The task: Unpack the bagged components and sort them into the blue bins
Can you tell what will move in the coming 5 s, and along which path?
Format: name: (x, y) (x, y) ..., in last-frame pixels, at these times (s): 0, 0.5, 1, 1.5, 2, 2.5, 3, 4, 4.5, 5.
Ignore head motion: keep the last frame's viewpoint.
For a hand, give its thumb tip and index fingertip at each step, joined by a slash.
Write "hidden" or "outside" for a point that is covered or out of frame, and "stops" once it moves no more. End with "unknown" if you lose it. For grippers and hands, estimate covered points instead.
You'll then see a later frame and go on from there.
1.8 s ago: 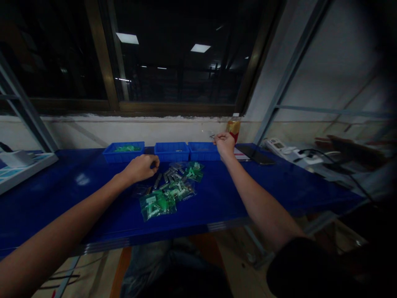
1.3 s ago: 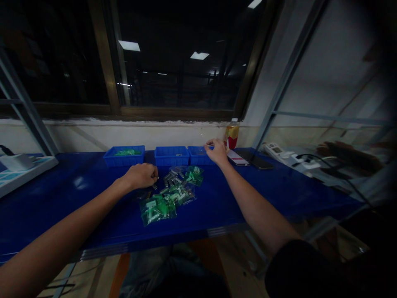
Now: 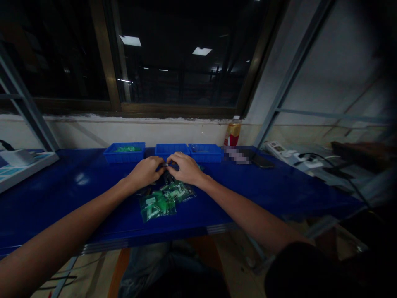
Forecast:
small silver metal cylinder: (165, 166) (166, 170) (166, 170) (166, 168) (165, 163) (168, 157) (167, 158) (186, 145) hidden hidden
small silver metal cylinder: hidden hidden hidden hidden hidden hidden hidden hidden (142, 168) (133, 166)
left hand: (165, 168)/(166, 165) (162, 173)/(163, 174) (164, 173)/(162, 174) (164, 172)/(163, 172) (163, 167)/(162, 167) (165, 159)/(166, 156) (167, 161)/(168, 157) (149, 174)/(150, 171) (137, 167)/(140, 172) (130, 160)/(129, 173)
right hand: (169, 168)/(168, 164) (171, 172)/(170, 171) (172, 171)/(171, 171) (173, 167)/(168, 165) (169, 165)/(169, 164) (170, 163)/(169, 156) (171, 160)/(170, 161) (185, 146)/(185, 144) (157, 156)/(156, 152) (131, 168)/(133, 166)

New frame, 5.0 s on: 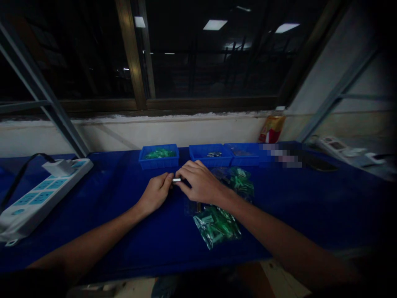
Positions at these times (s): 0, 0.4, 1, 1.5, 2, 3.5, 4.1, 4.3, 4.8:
small silver metal cylinder: (177, 180) (176, 174) (177, 171) (181, 176) (178, 176) stops
left hand: (172, 173)/(171, 186) (177, 177)/(178, 172) (172, 174)/(173, 166) (176, 174)/(178, 178) (180, 178)/(179, 171) (180, 175)/(178, 170) (176, 171)/(177, 174) (181, 176)/(179, 172) (181, 174)/(179, 172)
right hand: (177, 183)/(177, 181) (180, 172)/(181, 178) (180, 175)/(180, 177) (181, 180)/(180, 174) (182, 174)/(183, 181) (182, 173)/(182, 174) stops

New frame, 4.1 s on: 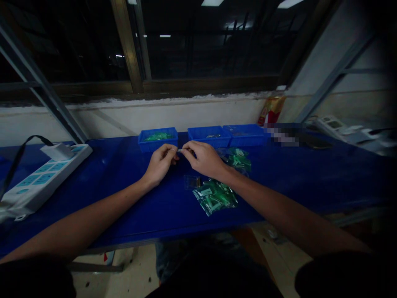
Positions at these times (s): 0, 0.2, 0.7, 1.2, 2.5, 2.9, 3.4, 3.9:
small clear bag for metal parts: (193, 182) (193, 182) (193, 182) (193, 182) (180, 162) (180, 158) stops
left hand: (177, 148)/(178, 153) (182, 153)/(180, 150) (181, 151)/(179, 150) (178, 148)/(181, 159) (180, 158)/(182, 158) (179, 153)/(177, 148) (180, 155)/(180, 158) (173, 147)/(181, 158)

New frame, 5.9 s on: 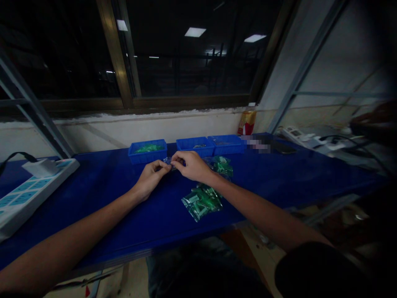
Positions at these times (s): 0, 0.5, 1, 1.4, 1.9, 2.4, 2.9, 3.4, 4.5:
small clear bag for metal parts: (168, 161) (209, 134) (213, 139) hidden hidden hidden hidden hidden hidden
small clear bag for metal parts: hidden (203, 165) (203, 165) (203, 164) (194, 154) (174, 164) stops
left hand: (171, 166)/(169, 169) (167, 164)/(166, 167) (172, 172)/(172, 174) (172, 172)/(172, 175) (173, 173)/(174, 175) (170, 167)/(169, 169) stops
right hand: (173, 162)/(173, 164) (209, 134)/(206, 134) (217, 139)/(211, 138) (202, 163)/(199, 162) (195, 147)/(193, 150) (175, 160)/(173, 159) (176, 163)/(177, 166) stops

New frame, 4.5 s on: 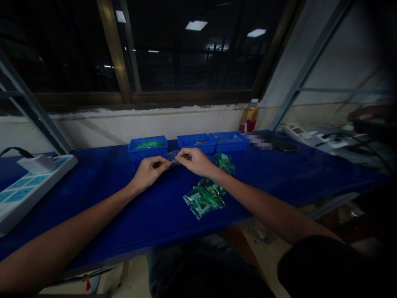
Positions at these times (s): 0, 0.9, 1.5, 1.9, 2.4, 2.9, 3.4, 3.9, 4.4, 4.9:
small clear bag for metal parts: (173, 158) (171, 164) (172, 160) (174, 158) (174, 158) (173, 163) (174, 164) (173, 163) (173, 168) (176, 163)
left hand: (171, 164)/(171, 166) (168, 156)/(170, 164) (171, 163)/(169, 163) stops
right hand: (176, 158)/(178, 161) (177, 161)/(176, 163) (174, 158)/(175, 160) (176, 154)/(177, 156) (176, 158)/(176, 154) (172, 162)/(172, 158) (173, 160)/(172, 160) (175, 164)/(175, 165) (173, 162)/(173, 163) (177, 157)/(176, 156)

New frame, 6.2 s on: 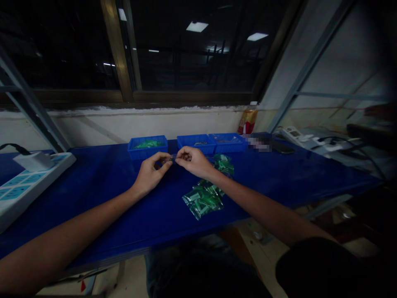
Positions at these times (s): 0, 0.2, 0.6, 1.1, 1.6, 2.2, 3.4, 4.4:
small clear bag for metal parts: (174, 160) (175, 159) (179, 146) (222, 135) (224, 139) hidden hidden hidden
clear bag of green parts: (198, 200) (198, 200) (198, 200) (202, 196) (187, 174) (176, 158) (170, 157) (172, 154)
left hand: (172, 161)/(171, 158) (172, 162)/(172, 162) (173, 162)/(175, 161) (195, 214)/(206, 195) (178, 175)/(180, 177) (167, 157)/(167, 160) (169, 160)/(169, 156) (166, 153)/(164, 151)
right hand: (176, 159)/(178, 159) (176, 156)/(178, 156) (187, 146)/(186, 145) (228, 129)/(229, 125) (231, 133)/(231, 130) (180, 155)/(182, 157) (179, 159)/(174, 158) (177, 157)/(179, 159)

